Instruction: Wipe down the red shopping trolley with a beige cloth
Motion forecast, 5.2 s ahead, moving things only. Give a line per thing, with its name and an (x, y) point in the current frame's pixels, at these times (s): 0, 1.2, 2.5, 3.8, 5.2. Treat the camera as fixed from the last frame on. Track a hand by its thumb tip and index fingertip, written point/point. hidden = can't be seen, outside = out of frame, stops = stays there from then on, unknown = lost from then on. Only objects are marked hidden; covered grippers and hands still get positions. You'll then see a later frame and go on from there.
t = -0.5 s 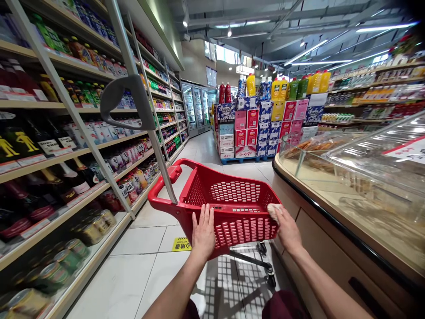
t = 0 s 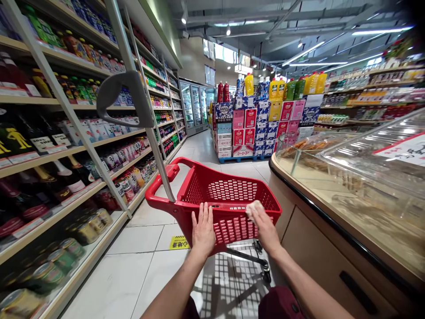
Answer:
beige cloth: (252, 210) (258, 207) (264, 209) (258, 210) (259, 210)
right hand: (264, 220)/(256, 208) (261, 209)/(267, 209) (266, 218)/(257, 204) (264, 215)/(260, 202) (265, 218)/(256, 205)

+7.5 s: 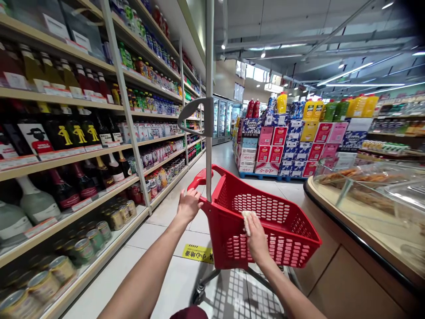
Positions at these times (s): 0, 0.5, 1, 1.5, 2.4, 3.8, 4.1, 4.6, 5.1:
beige cloth: (247, 219) (226, 149) (265, 215) (281, 214) (253, 201) (229, 195) (241, 200) (246, 197) (233, 198)
left hand: (201, 201)/(201, 197) (224, 217)/(221, 210) (238, 211)/(238, 206) (242, 201)/(240, 194) (246, 203)/(250, 200) (235, 203)/(239, 200) (241, 204)/(246, 200) (247, 197)/(249, 197) unknown
right hand: (252, 229)/(244, 213) (237, 174)/(229, 160) (271, 226)/(262, 211) (280, 221)/(270, 208) (290, 228)/(281, 203) (285, 220)/(282, 206) (285, 226)/(281, 212) (274, 226)/(277, 209) (261, 210)/(264, 205)

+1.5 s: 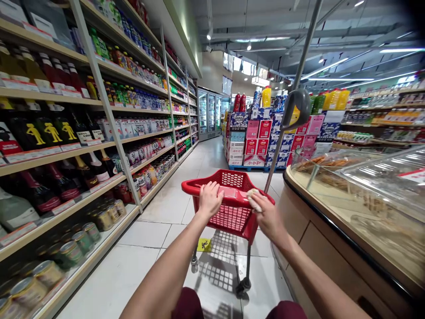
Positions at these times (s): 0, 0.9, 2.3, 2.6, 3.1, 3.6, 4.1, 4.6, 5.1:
beige cloth: (254, 199) (231, 190) (210, 186) (220, 190) (224, 187) (213, 188) (203, 189) (222, 188) (236, 192)
left hand: (222, 191)/(220, 185) (225, 192)/(229, 189) (215, 193)/(219, 190) (220, 194)/(225, 190) (224, 187)/(227, 186) unknown
right hand: (253, 205)/(245, 195) (262, 210)/(255, 190) (257, 204)/(256, 192) (257, 209)/(254, 197) (248, 210)/(250, 195) (238, 197)/(241, 193) (256, 201)/(251, 195) (252, 202)/(247, 195) (253, 203)/(250, 192)

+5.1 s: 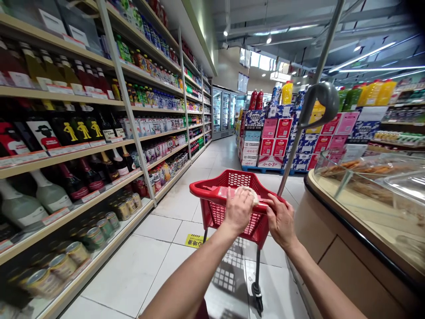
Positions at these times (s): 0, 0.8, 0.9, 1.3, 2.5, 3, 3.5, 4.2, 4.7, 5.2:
beige cloth: (250, 194) (251, 193) (265, 199) (280, 204) (239, 190) (213, 185) (246, 194) (247, 194) (222, 186) (211, 187)
left hand: (243, 199)/(247, 194) (245, 199)/(250, 195) (259, 205)/(264, 201) (274, 209)/(279, 204) (233, 197)/(238, 193) (223, 191)/(226, 188) (233, 196)/(238, 193) (234, 197)/(239, 193) (224, 193)/(229, 190) (210, 189)/(214, 187)
right hand: (269, 208)/(266, 196) (283, 206)/(284, 192) (283, 206)/(285, 192) (291, 207)/(295, 191) (264, 208)/(263, 193) (264, 208)/(263, 193) (265, 209)/(264, 194) (262, 207)/(261, 192) stops

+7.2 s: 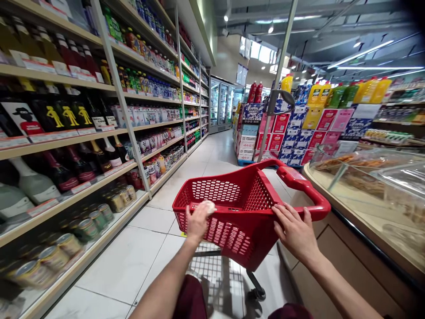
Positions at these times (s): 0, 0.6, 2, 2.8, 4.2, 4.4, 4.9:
red shopping trolley: (236, 211) (240, 212) (238, 205) (231, 203) (239, 220) (243, 221) (247, 224)
beige cloth: (209, 207) (207, 208) (242, 204) (272, 219) (284, 233) (273, 236) (239, 220)
left hand: (212, 214)/(219, 206) (194, 215)/(200, 207) (237, 208)/(243, 200) (222, 216)/(228, 202) (209, 232)/(215, 211) (205, 232)/(211, 213) (186, 226)/(192, 212)
right hand: (273, 219)/(269, 207) (262, 225)/(259, 212) (292, 214)/(287, 202) (279, 235)/(266, 226) (296, 246)/(284, 235) (275, 256)/(264, 246) (239, 251)/(228, 243)

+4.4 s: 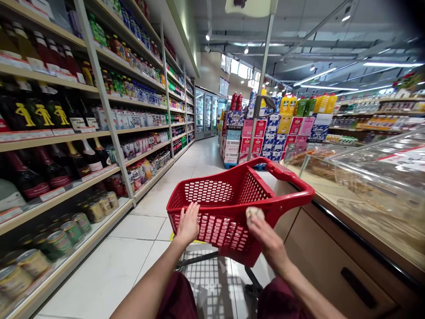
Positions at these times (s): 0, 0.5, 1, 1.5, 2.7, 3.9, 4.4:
beige cloth: (254, 215) (225, 206) (183, 224) (200, 243) (236, 229) (271, 221) (276, 192)
left hand: (194, 224)/(199, 206) (176, 221)/(181, 207) (166, 228)/(176, 212) (168, 230)/(177, 212) (203, 232)/(210, 210) (220, 227)/(225, 205) (219, 227)/(226, 205)
right hand: (257, 233)/(247, 224) (227, 234)/(217, 227) (184, 238)/(178, 236) (198, 246)/(190, 246) (237, 239)/(228, 235) (283, 228)/(268, 223) (295, 205)/(279, 197)

